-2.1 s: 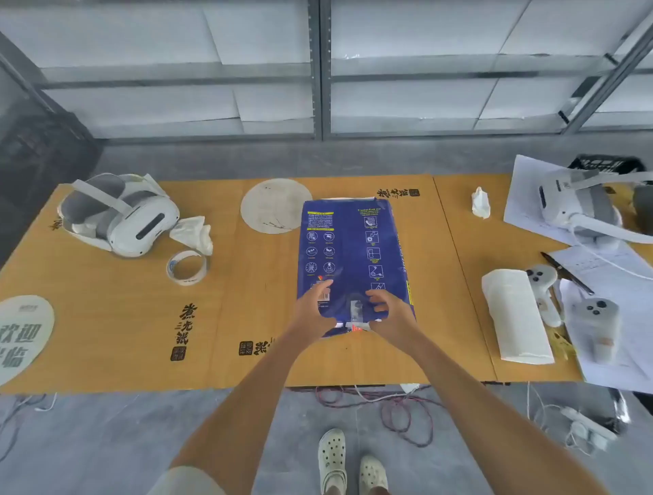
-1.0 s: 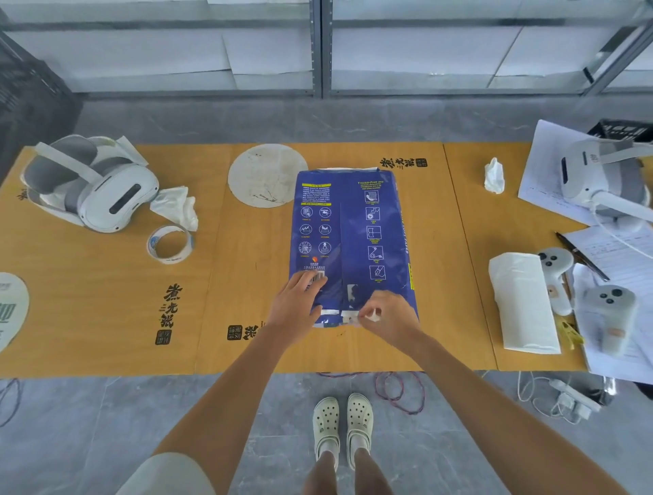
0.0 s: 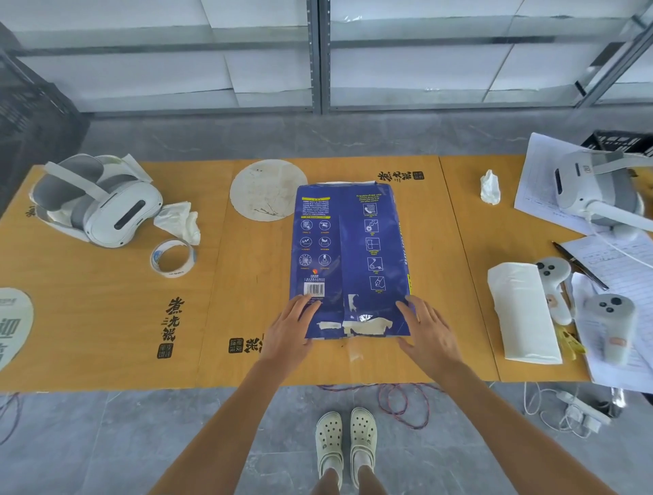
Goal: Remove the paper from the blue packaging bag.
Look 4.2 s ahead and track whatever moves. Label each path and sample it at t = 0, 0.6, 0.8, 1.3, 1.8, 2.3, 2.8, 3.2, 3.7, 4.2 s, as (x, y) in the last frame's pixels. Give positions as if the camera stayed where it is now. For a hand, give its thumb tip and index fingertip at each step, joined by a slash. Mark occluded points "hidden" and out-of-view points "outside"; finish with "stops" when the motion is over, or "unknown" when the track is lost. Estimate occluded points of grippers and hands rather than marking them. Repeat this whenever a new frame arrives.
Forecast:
left hand: (311, 329)/(316, 293) (294, 308)/(307, 311) (280, 301)/(282, 317) (277, 300)/(279, 303) (277, 304)/(274, 303) (279, 308)/(278, 302) (292, 314)/(298, 310) (283, 314)/(294, 312) (295, 313)/(292, 317) (299, 306)/(292, 309)
right hand: (400, 347)/(402, 309) (412, 311)/(405, 321) (423, 299)/(435, 324) (426, 299)/(426, 322) (427, 304)/(430, 313) (428, 306)/(436, 312) (409, 308)/(409, 318) stops

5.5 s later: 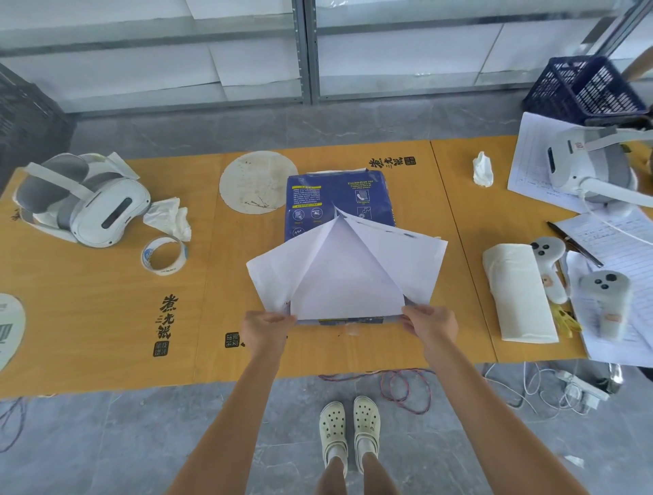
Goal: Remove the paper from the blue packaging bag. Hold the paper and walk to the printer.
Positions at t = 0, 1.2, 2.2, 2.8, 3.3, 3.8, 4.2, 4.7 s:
stack of white paper: (347, 278) (347, 291) (351, 321) (370, 450) outside outside outside hidden
left hand: (300, 315)/(291, 319) (298, 319)/(295, 317) (301, 365)/(295, 349) outside outside outside unknown
right hand: (406, 311)/(402, 312) (401, 312)/(407, 316) (407, 354)/(406, 359) outside outside outside outside unknown

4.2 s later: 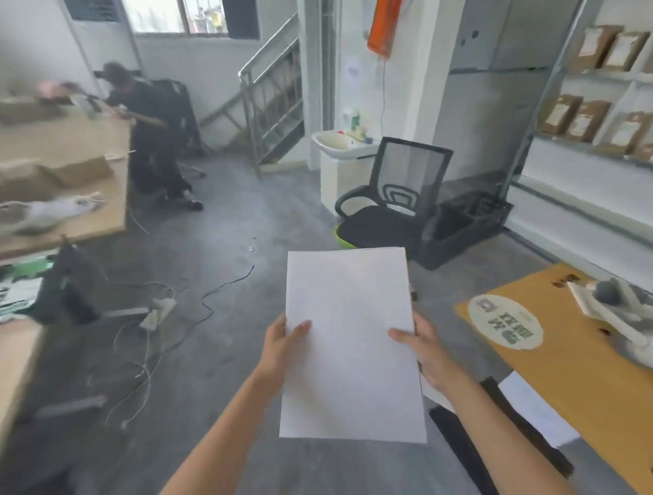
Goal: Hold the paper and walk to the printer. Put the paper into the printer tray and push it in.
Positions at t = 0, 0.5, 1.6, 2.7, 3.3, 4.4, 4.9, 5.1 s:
stack of white paper: (351, 340) (186, 273) outside outside outside outside outside outside
left hand: (312, 324)/(314, 320) (145, 276)/(145, 275) outside outside outside outside outside outside
right hand: (387, 336)/(383, 315) (211, 259)/(205, 247) outside outside outside outside outside outside

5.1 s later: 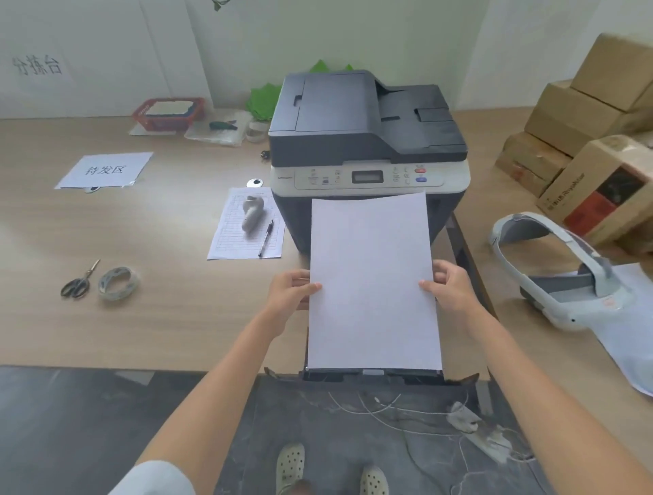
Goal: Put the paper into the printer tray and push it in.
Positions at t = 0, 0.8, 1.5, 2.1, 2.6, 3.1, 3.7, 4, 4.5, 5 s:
stack of white paper: (372, 282) (369, 311) (369, 299) stops
left hand: (320, 286)/(323, 278) (326, 307)/(325, 305) (331, 294)/(327, 290) (323, 301)/(324, 291) (308, 290)/(311, 285) (312, 326)/(315, 316) (319, 328)/(317, 318) (319, 326)/(316, 317) (320, 328)/(317, 319) (309, 324)/(315, 315)
right hand: (415, 277)/(417, 264) (410, 305)/(405, 296) (405, 295)/(404, 287) (413, 293)/(411, 282) (427, 286)/(424, 279) (433, 325)/(431, 316) (418, 330)/(422, 331) (418, 329)/(422, 330) (420, 329)/(423, 331) (435, 327)/(430, 316)

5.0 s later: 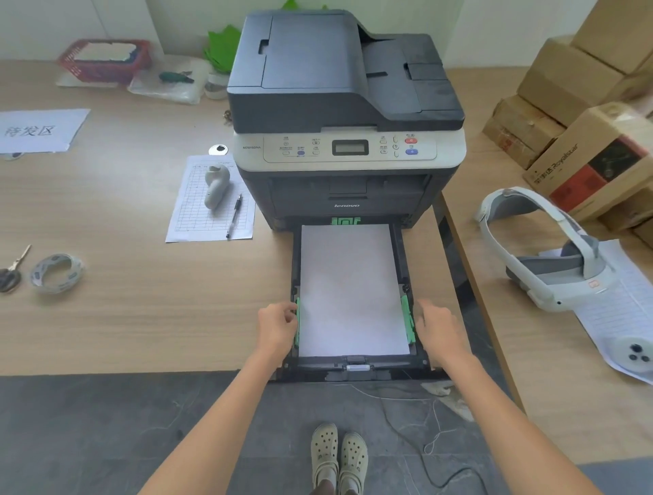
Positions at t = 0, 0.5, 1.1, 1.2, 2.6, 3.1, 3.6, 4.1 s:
stack of white paper: (351, 289) (351, 289) (351, 288) (350, 288) (349, 253) (347, 236) hidden hidden
black printer paper tray: (353, 303) (353, 303) (353, 306) (352, 306) (350, 268) (349, 244) (343, 228) (346, 224)
left hand: (286, 318)/(293, 306) (234, 346)/(257, 335) (288, 390)/(259, 371) (286, 386)/(260, 371) (288, 312)/(255, 300) (291, 257)/(259, 247) (290, 221)/(257, 212) (294, 230)/(269, 212)
right hand: (422, 315)/(417, 302) (476, 368)/(452, 344) (424, 384)/(441, 375) (422, 382)/(439, 377) (404, 308)/(442, 298) (397, 255)/(424, 248) (392, 221)/(414, 210) (391, 229)/(414, 223)

